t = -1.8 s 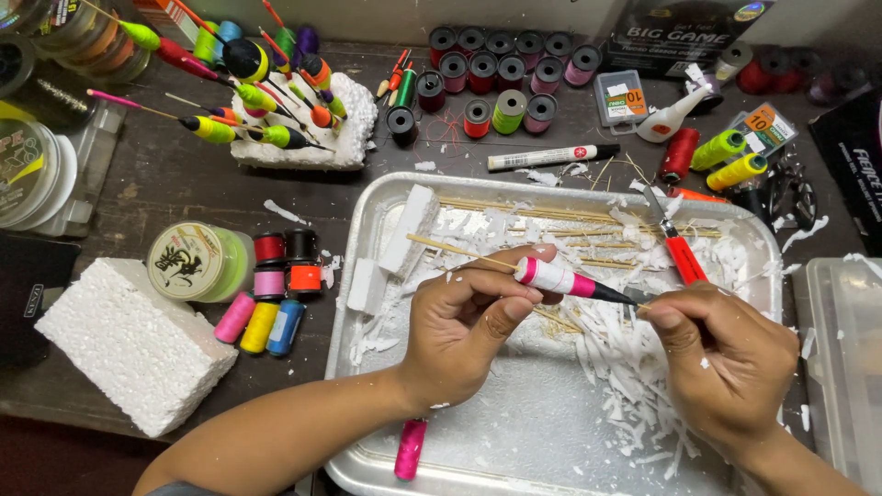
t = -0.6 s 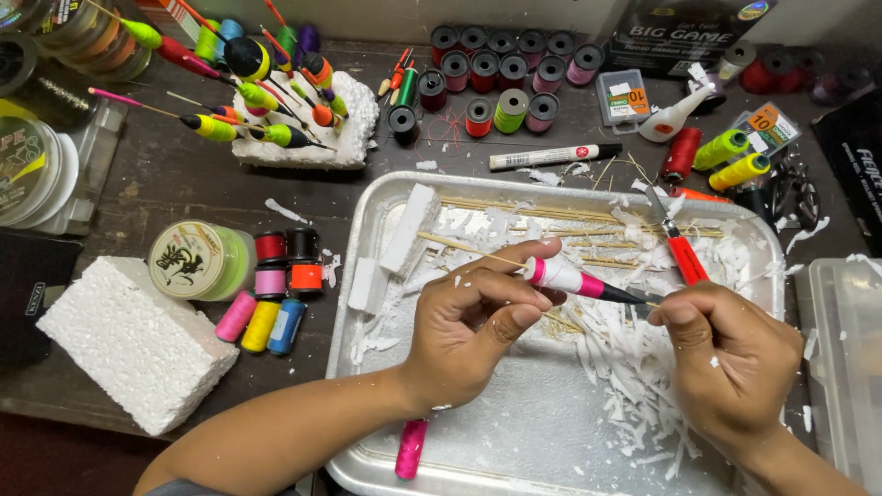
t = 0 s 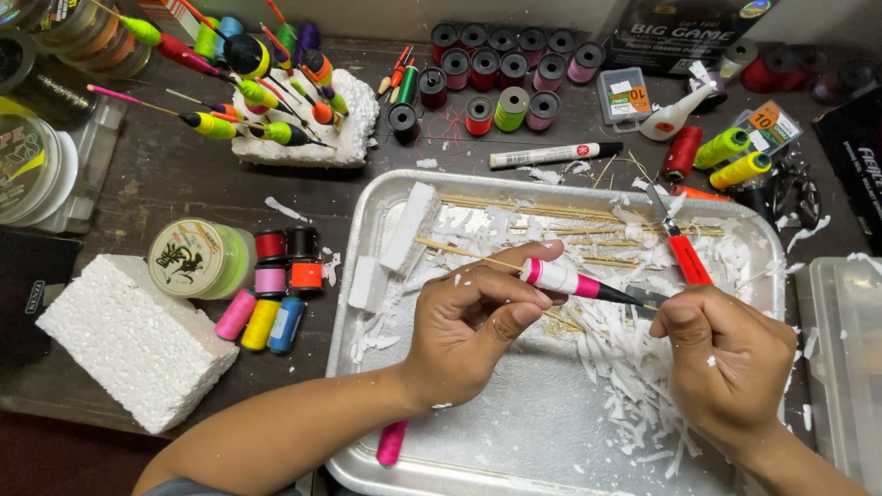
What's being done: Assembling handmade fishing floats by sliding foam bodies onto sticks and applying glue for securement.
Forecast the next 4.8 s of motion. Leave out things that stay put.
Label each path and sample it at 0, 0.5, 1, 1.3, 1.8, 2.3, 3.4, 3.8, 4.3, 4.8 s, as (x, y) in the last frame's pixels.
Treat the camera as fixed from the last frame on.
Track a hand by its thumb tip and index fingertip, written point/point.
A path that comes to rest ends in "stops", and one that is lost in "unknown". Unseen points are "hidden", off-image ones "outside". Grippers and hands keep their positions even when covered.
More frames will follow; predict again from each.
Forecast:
magenta thread spool: (393, 441) hidden hidden hidden hidden (387, 436) (388, 435) (420, 454) (424, 465) (426, 466)
right hand: (683, 301)/(658, 336) (663, 304)/(659, 286) (662, 302)/(659, 303) (662, 301)/(655, 305) (672, 302)/(655, 317) (665, 303)/(646, 301) (671, 304)/(658, 314) (675, 307)/(653, 334) (669, 303)/(658, 309) (670, 301)/(657, 313)

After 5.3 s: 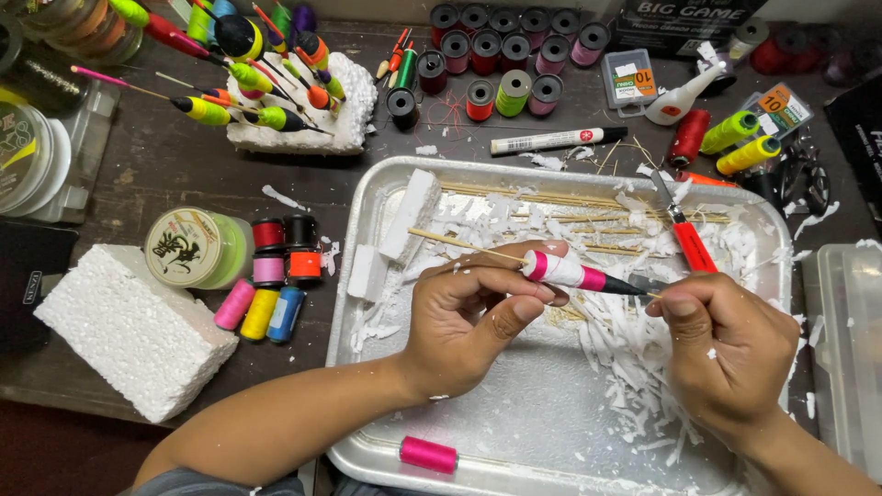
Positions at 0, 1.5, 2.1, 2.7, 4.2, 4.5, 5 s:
pink, white and black foam fishing float on a stick: (561, 271) (561, 266) (571, 265) (568, 275) (563, 248) (563, 254) (561, 257)
magenta thread spool: (429, 455) (445, 429) (437, 433) stops
left hand: (540, 302)/(546, 303) (542, 307)/(554, 302) (549, 303)/(557, 300) (538, 290)/(538, 287) (519, 282)/(534, 282) (534, 292)/(545, 291) (533, 286)/(545, 288)
right hand: (677, 292)/(661, 307) (674, 278)/(657, 295) (691, 278)/(668, 306) (683, 281)/(661, 324) (658, 275)/(665, 274) stops

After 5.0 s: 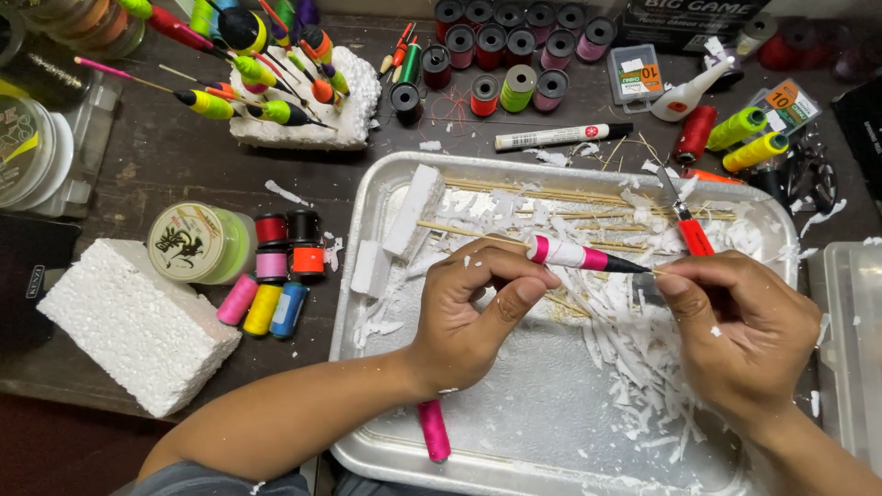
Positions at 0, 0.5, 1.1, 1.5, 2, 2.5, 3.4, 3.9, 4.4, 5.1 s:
magenta thread spool: (434, 430) (419, 429) (404, 426) (403, 427) (403, 427) (380, 424) (366, 426) (391, 412) (402, 415) (474, 439)
right hand: (667, 272)/(671, 275) (664, 277)/(666, 279) (673, 275)/(667, 285) (677, 276)/(663, 287) (686, 281)/(662, 306) (685, 280)/(663, 322) (673, 279)/(674, 281) (681, 280)/(671, 291) (690, 289)/(666, 323) (672, 291)/(670, 292)

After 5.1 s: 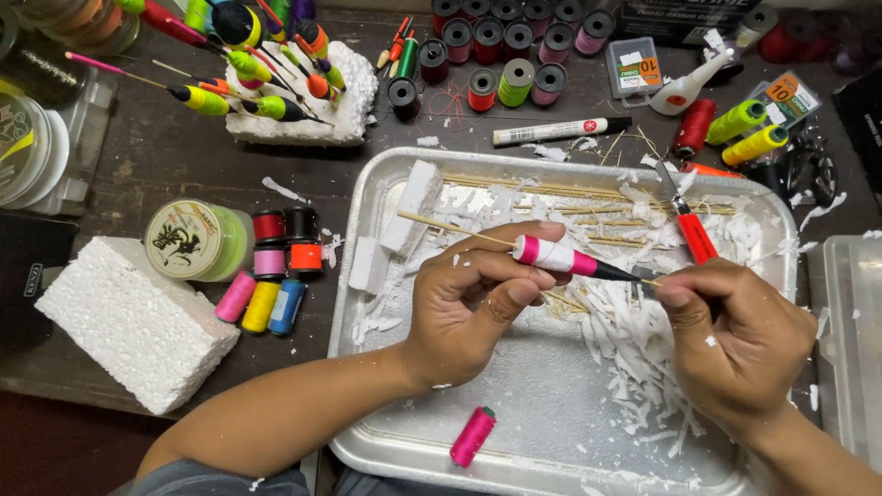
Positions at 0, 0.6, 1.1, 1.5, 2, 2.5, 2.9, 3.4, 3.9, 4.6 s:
pink, white and black foam fishing float on a stick: (553, 256) (558, 263) (557, 260) (560, 269) (561, 270) (558, 264) (560, 271) (560, 278) (553, 260) (565, 257)
magenta thread spool: (473, 435) (474, 434) (505, 444) (509, 444) (508, 435) (508, 431) (471, 420) (436, 422) (415, 420) (424, 420)
left hand: (538, 283)/(550, 281) (536, 289)/(549, 294) (535, 284)/(552, 290) (539, 295)/(553, 300) (540, 295)/(553, 300) (539, 288)/(553, 293) (542, 295)/(555, 300) (541, 308)/(557, 312) (537, 290)/(554, 288) (547, 289)/(560, 294)
right hand: (671, 286)/(670, 287) (689, 284)/(666, 307) (672, 286)/(673, 272) (672, 286)/(667, 292) (681, 293)/(659, 313) (659, 287)/(663, 289) (673, 294)/(665, 302) (670, 296)/(652, 322) (643, 286)/(656, 282) (659, 278)/(677, 275)

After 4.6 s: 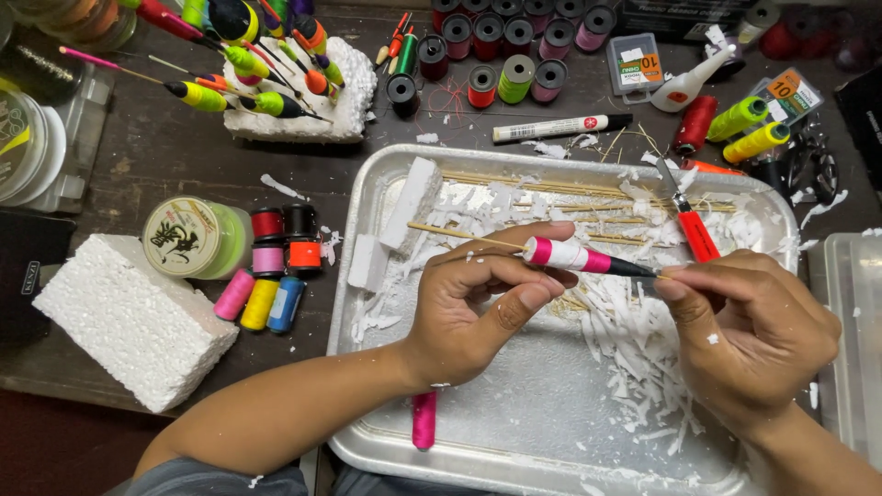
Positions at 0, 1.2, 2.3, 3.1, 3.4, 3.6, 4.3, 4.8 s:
magenta thread spool: (423, 419) (415, 422) (372, 419) hidden hidden hidden hidden hidden
right hand: (659, 276)/(678, 273) (666, 278)/(673, 277) (680, 283)/(668, 303) (661, 280)/(663, 279) (678, 283)/(668, 292) (681, 283)/(667, 297) (670, 284)/(656, 290) (674, 284)/(665, 293)

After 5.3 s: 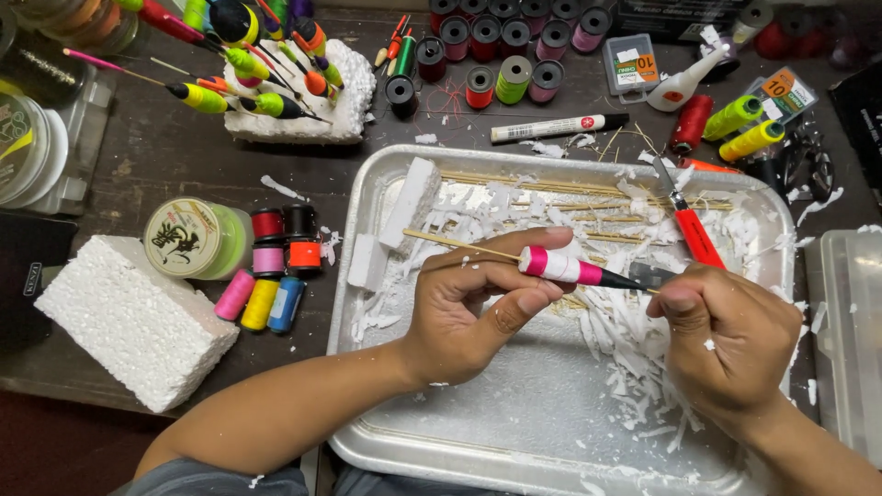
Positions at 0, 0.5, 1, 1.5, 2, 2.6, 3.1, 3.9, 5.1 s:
magenta thread spool: hidden hidden (511, 343) (530, 440) (529, 427) (529, 437) (492, 434) (475, 418) (452, 425)
right hand: (677, 286)/(655, 315) (658, 283)/(656, 287) (665, 284)/(651, 298) (674, 290)/(653, 316) (638, 279)/(657, 276) (665, 285)/(662, 289) (671, 286)/(652, 302) (662, 283)/(657, 292) (665, 280)/(660, 286)

